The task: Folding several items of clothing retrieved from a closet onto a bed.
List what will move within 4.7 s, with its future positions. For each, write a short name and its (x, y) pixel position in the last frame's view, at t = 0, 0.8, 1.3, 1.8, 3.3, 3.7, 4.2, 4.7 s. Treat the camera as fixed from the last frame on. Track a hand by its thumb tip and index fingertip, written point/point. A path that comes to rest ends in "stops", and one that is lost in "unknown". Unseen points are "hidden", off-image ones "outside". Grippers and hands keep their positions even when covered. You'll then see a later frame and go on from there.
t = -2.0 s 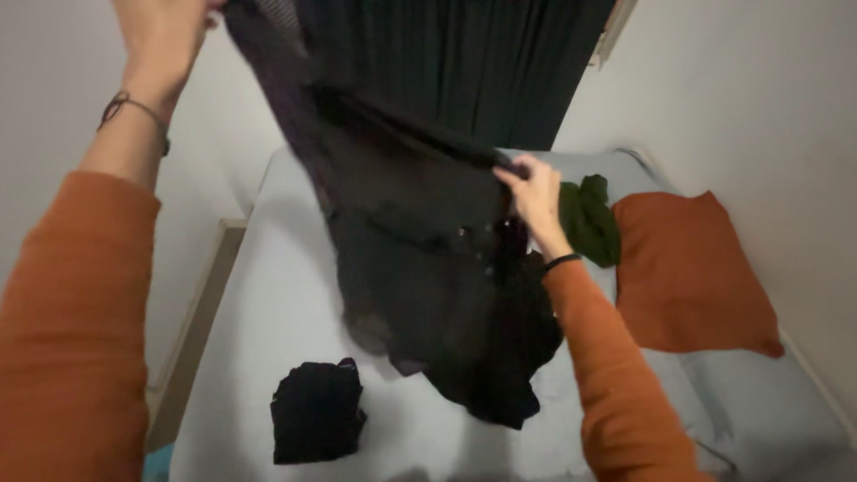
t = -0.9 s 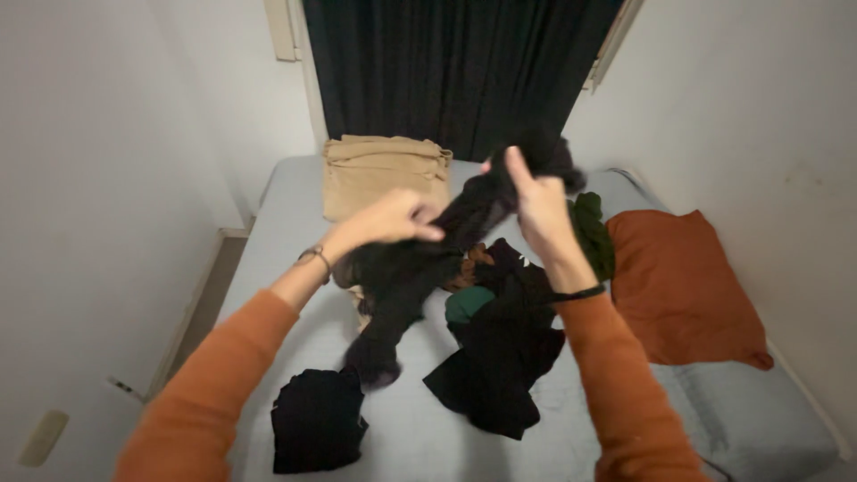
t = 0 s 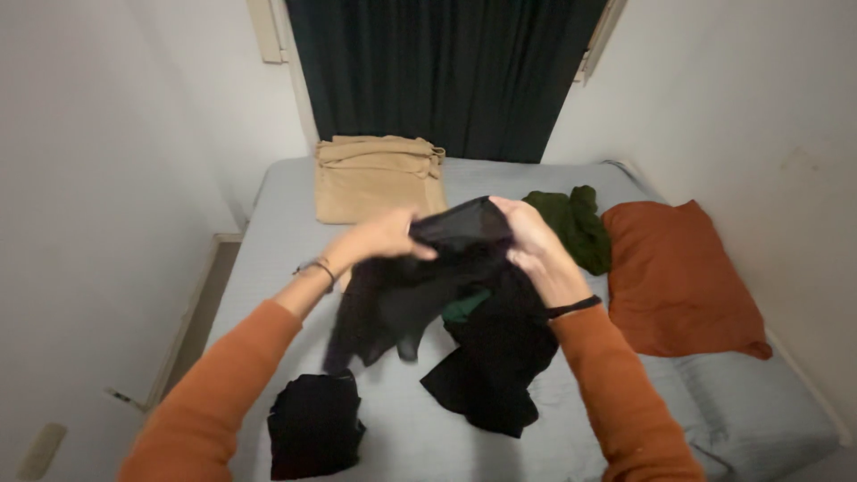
black mesh top with metal eyelets: (418, 274) (431, 307) (421, 271) (417, 342) (429, 285) (429, 322) (437, 274) (437, 260)
left hand: (426, 255)/(417, 232) (470, 308)/(487, 333) (386, 313)/(392, 309) (416, 275)/(402, 289) (414, 211)/(443, 215) (449, 255)/(463, 245) (397, 212)/(401, 207) (421, 235)/(423, 227)
right hand: (490, 198)/(478, 208) (464, 293)/(465, 276) (456, 307)/(456, 305) (466, 263)/(455, 261) (460, 218)/(451, 224) (431, 265)/(426, 252) (518, 216)/(514, 217) (475, 218)/(475, 202)

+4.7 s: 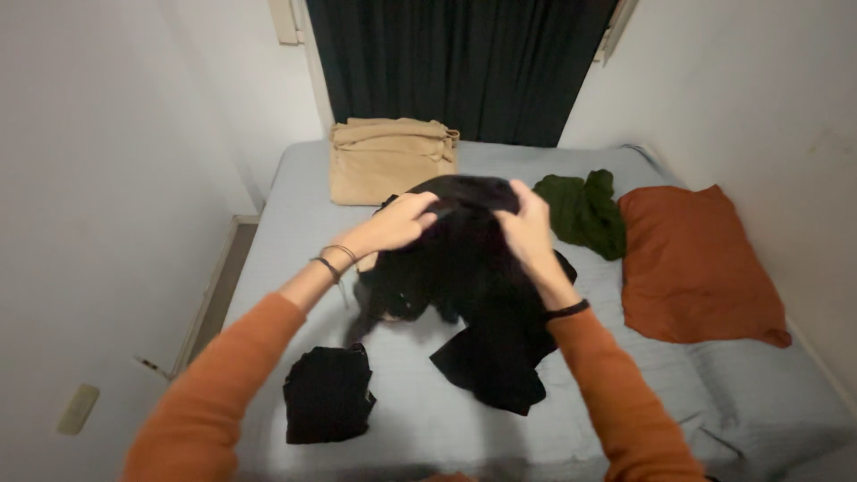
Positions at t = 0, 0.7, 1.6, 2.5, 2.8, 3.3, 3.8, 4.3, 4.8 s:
black mesh top with metal eyelets: (449, 248) (446, 273) (428, 250) (407, 261) (420, 246) (448, 241) (456, 250) (439, 327) (451, 380)
left hand: (432, 222)/(435, 215) (401, 216)/(396, 187) (349, 162)/(366, 172) (361, 187)/(360, 183) (354, 187)/(351, 180) (379, 195)/(374, 163) (402, 172)/(431, 180) (403, 276)/(431, 291) (427, 371)/(439, 347)
right hand: (487, 206)/(489, 190) (536, 184)/(536, 189) (511, 262)/(493, 221) (539, 203)/(546, 200) (558, 176)/(563, 176) (546, 189)/(545, 180) (530, 171)/(505, 171) (465, 245)/(457, 230) (467, 311)/(473, 300)

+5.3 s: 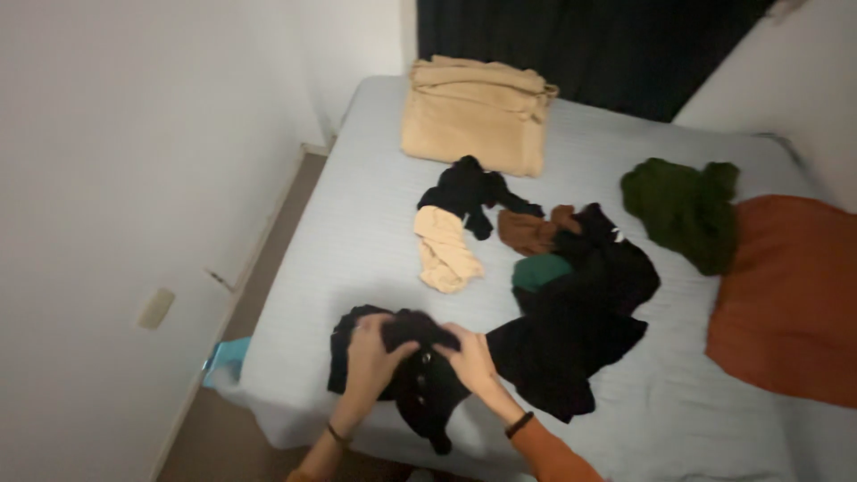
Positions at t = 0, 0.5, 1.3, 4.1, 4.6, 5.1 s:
black mesh top with metal eyelets: (422, 368) (351, 304) (391, 297) (398, 352) stops
black long-sleeved ruffled crop top: (461, 191) (461, 191) (461, 191) (595, 128) (627, 149) (619, 164)
left hand: (414, 345)/(389, 323) (361, 319)/(383, 318) (356, 359)/(347, 345) unknown
right hand: (437, 345)/(440, 326) (384, 356)/(373, 335) (484, 357)/(479, 350) (723, 15)/(717, 26) outside (616, 131)/(656, 68)

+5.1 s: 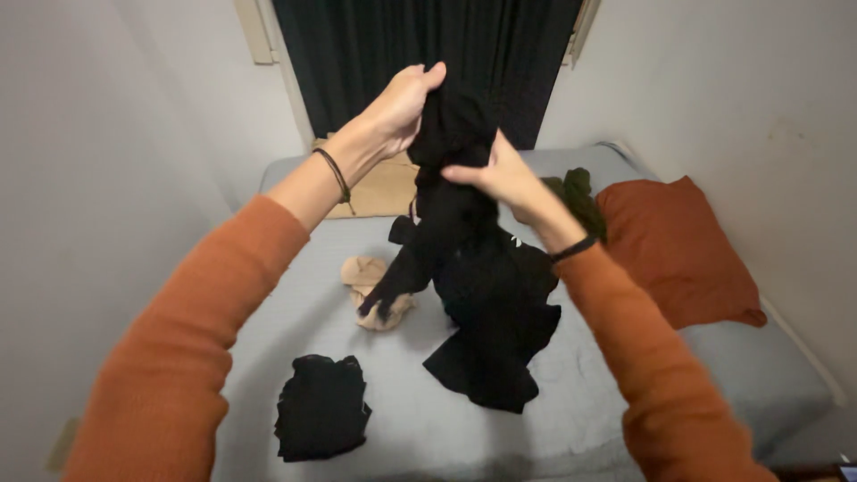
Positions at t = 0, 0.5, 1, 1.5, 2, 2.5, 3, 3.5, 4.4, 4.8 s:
black long-sleeved ruffled crop top: (453, 187) (438, 201) (448, 222) (457, 231) (449, 252) (438, 245) (435, 257) (451, 263) (443, 273) (439, 264)
left hand: (439, 63)/(448, 77) (370, 104)/(376, 121) (384, 160)/(369, 115) (373, 155)/(382, 167) (378, 183)/(403, 198) (357, 212)/(368, 217) (383, 220)/(387, 221) (473, 264)/(480, 261) (419, 244)/(433, 249) (389, 214)/(409, 217)
right hand: (453, 167)/(469, 119) (504, 169)/(501, 178) (475, 188)/(478, 183) (528, 166)/(523, 169) (513, 210)/(503, 217) (492, 216)/(483, 218) (477, 207)/(455, 208) (434, 232)/(427, 221) (481, 246)/(469, 243) (492, 242)/(485, 244)

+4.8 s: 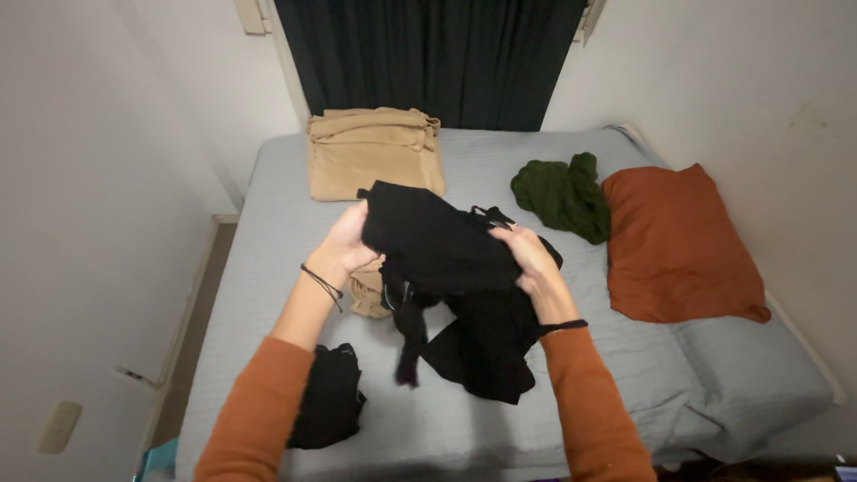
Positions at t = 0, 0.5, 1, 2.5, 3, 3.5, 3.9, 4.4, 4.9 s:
black long-sleeved ruffled crop top: (437, 248) (426, 255) (463, 249) (478, 274) (485, 273) (497, 281) (463, 274) (464, 208) (443, 213)
left hand: (385, 197)/(405, 200) (438, 207)/(435, 199) (401, 250)/(400, 234) (364, 289)/(372, 264) (303, 171)/(313, 152) (291, 170)/(303, 149) (432, 267)/(434, 235) (335, 183)/(330, 176) (356, 145)/(363, 137)
right hand: (492, 228)/(485, 229) (447, 233)/(451, 221) (524, 193)/(504, 184) (522, 224)/(523, 216) (501, 234)/(490, 231) (507, 224)/(498, 231) (469, 223)/(453, 206) (557, 160)/(542, 160) (498, 200)/(497, 200)

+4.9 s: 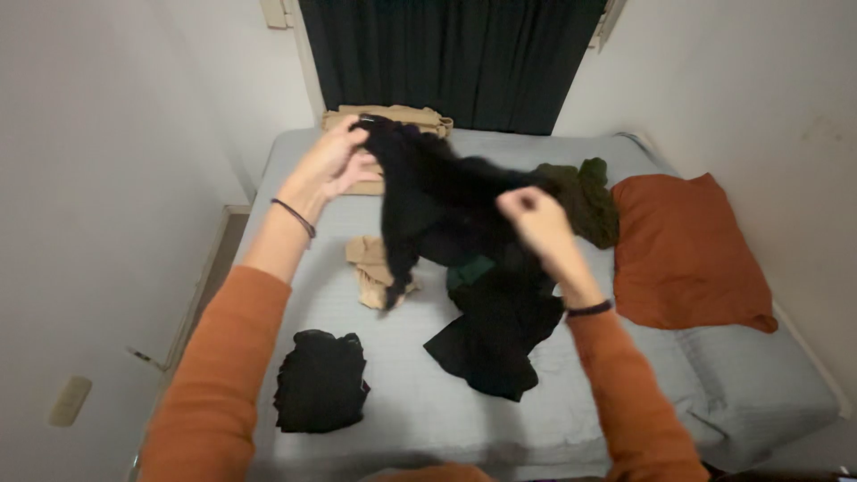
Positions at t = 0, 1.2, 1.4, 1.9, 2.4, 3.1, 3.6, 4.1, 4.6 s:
black long-sleeved ruffled crop top: (453, 204) (479, 334) (442, 265) (442, 254) (437, 237) (439, 215) (446, 219) (464, 256) (463, 267)
left hand: (371, 133)/(379, 125) (383, 396)/(378, 391) (349, 341)/(349, 324) (323, 284)/(322, 267) (347, 255)/(351, 222) (310, 164)/(314, 152) (343, 159)/(343, 141) (439, 154)/(443, 170) (414, 225)/(450, 235)
right hand: (508, 193)/(506, 194) (586, 175)/(567, 178) (537, 230)/(524, 259) (541, 281)/(545, 260) (549, 238)/(542, 226) (574, 178)/(578, 162) (585, 154)/(584, 143) (494, 157)/(468, 181) (485, 180)/(489, 181)

